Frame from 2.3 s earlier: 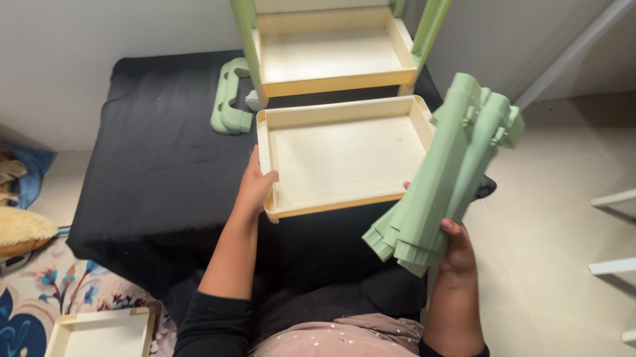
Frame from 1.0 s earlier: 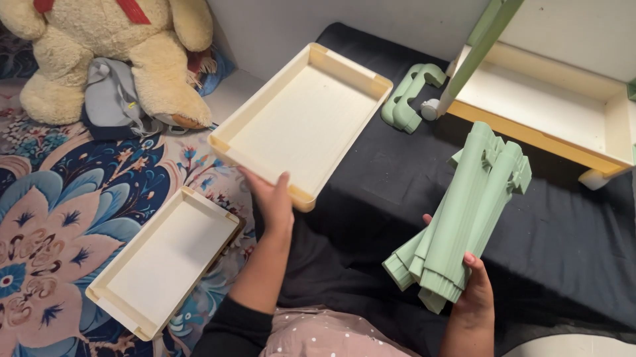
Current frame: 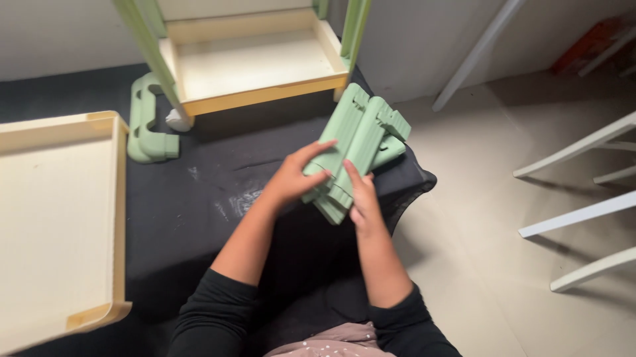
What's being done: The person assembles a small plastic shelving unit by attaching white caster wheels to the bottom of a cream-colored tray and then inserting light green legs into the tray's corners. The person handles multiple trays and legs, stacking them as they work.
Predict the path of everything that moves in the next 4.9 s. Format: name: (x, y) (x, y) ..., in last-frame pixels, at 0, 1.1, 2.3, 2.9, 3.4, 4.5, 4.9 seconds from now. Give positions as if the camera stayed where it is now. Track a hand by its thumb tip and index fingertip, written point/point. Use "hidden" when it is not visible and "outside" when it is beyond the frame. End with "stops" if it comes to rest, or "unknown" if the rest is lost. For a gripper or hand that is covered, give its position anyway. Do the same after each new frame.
cream plastic tray: (55, 228) (55, 228) (57, 217) (65, 210) (111, 186) (111, 186) (104, 192)
bundle of light green legs: (353, 154) (336, 143) (341, 146) stops
light green L-shaped leg: (365, 149) (356, 145) (165, 163) (59, 180) (29, 199) (12, 226) (8, 234)
light green L-shaped leg: (388, 151) (374, 164) stops
left hand: (329, 175)/(334, 140) (309, 160)/(301, 140) (152, 260)/(138, 245) (85, 309)/(26, 289) (105, 280)/(50, 264) (83, 273)/(79, 256) (87, 241)/(76, 242)
right hand: (349, 163)/(352, 160) (356, 172)/(361, 155) (210, 217)/(215, 180) (137, 224)/(127, 183) (125, 231)/(109, 192) (119, 247)/(106, 231) (118, 254)/(100, 239)

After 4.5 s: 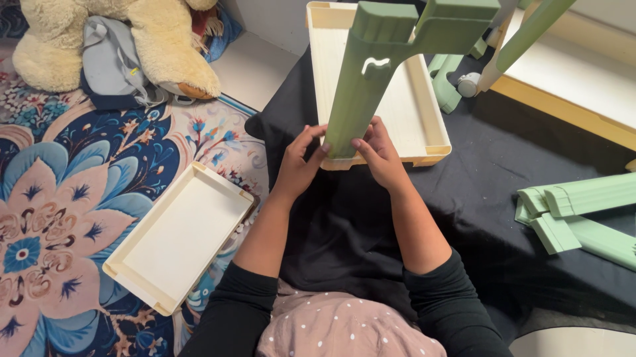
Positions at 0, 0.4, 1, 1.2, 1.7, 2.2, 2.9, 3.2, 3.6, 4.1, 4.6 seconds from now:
bundle of light green legs: (591, 198) (591, 198) (591, 198) (591, 198) (591, 198) (591, 198) (617, 187) (605, 182) (598, 181) (584, 171) (601, 178)
light green L-shaped leg: (365, 81) (358, 87) (344, 103) (343, 105) (335, 96) (340, 98) (351, 114) stops
light green L-shaped leg: (606, 241) (606, 241) (606, 241) (606, 241) (606, 241) (606, 241) (606, 241) (603, 232) (595, 241) (594, 250) outside
left hand: (331, 143)/(333, 128) (354, 122)/(338, 116) (344, 133)/(328, 125) (345, 135)/(329, 126) (341, 125)/(325, 116) (411, 160)/(378, 139) (572, 208)/(568, 175) (562, 198)/(548, 169) (553, 186)/(544, 159) (530, 161)/(522, 146) (577, 194)/(579, 185)
right hand: (354, 140)/(354, 122) (350, 146)/(347, 125) (345, 153)/(344, 121) (346, 154)/(342, 122) (348, 160)/(348, 131) (499, 216)/(501, 200) (576, 237)/(592, 231) (550, 237)/(587, 218) (557, 248)/(568, 214) (557, 249)/(576, 219) (580, 233)/(617, 244)

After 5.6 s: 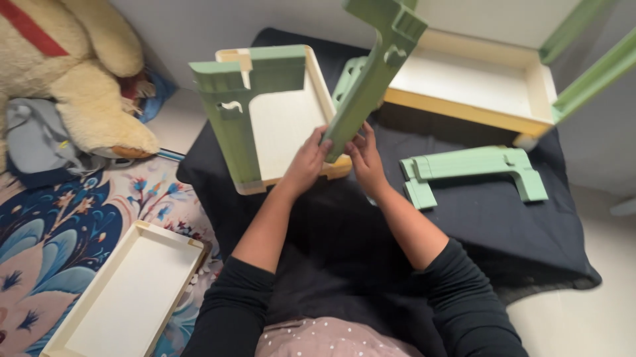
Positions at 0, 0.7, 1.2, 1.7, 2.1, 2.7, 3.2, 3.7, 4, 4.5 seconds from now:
cream plastic tray: (282, 119) (274, 123) (279, 121) (277, 124) (280, 123) (280, 123) (280, 123) (280, 123) (269, 126) (257, 123)
light green L-shaped leg: (232, 127) (232, 127) (232, 127) (232, 127) (232, 127) (232, 127) (232, 127) (232, 127) (182, 119) (141, 105)
light green L-shaped leg: (370, 84) (382, 94) (346, 103) (334, 103) (341, 109) (346, 120) (345, 123) (346, 129) (317, 134) (274, 137)
left hand: (328, 140)/(332, 128) (312, 182)/(300, 170) (306, 177)/(297, 167) (307, 176)/(302, 164) (310, 147)/(310, 131) (327, 157)/(328, 140) (335, 130)/(333, 127) (336, 138)/(332, 132) (305, 140)/(315, 125) (309, 180)/(257, 163)
right hand: (349, 143)/(357, 118) (360, 156)/(367, 124) (342, 160)/(343, 129) (339, 161)/(338, 134) (342, 164)/(339, 142) (344, 170)/(341, 158) (347, 133)/(343, 111) (347, 143)/(345, 127) (357, 162)/(372, 144) (351, 168)/(368, 148)

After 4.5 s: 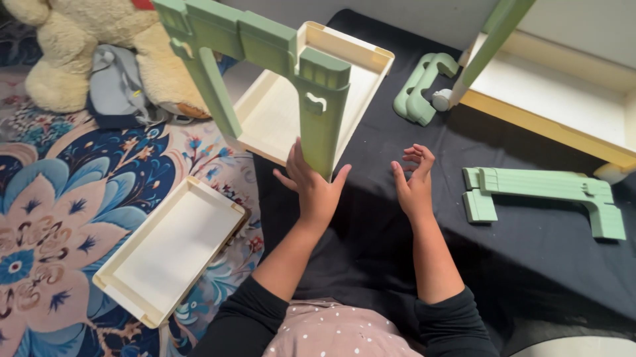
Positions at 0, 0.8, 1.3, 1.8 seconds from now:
cream plastic tray: (306, 101) (305, 125) (360, 131) (395, 127)
light green L-shaped leg: (199, 67) (165, 82) (222, 38) outside
light green L-shaped leg: (320, 119) (253, 168) (225, 102) (264, 38)
left hand: (348, 168)/(299, 142) (281, 212)/(254, 181) (266, 190)/(253, 138) (334, 137)/(293, 103)
right hand: (393, 163)/(415, 145) (416, 157)/(434, 144) (479, 159)/(483, 133) (444, 189)/(470, 178)

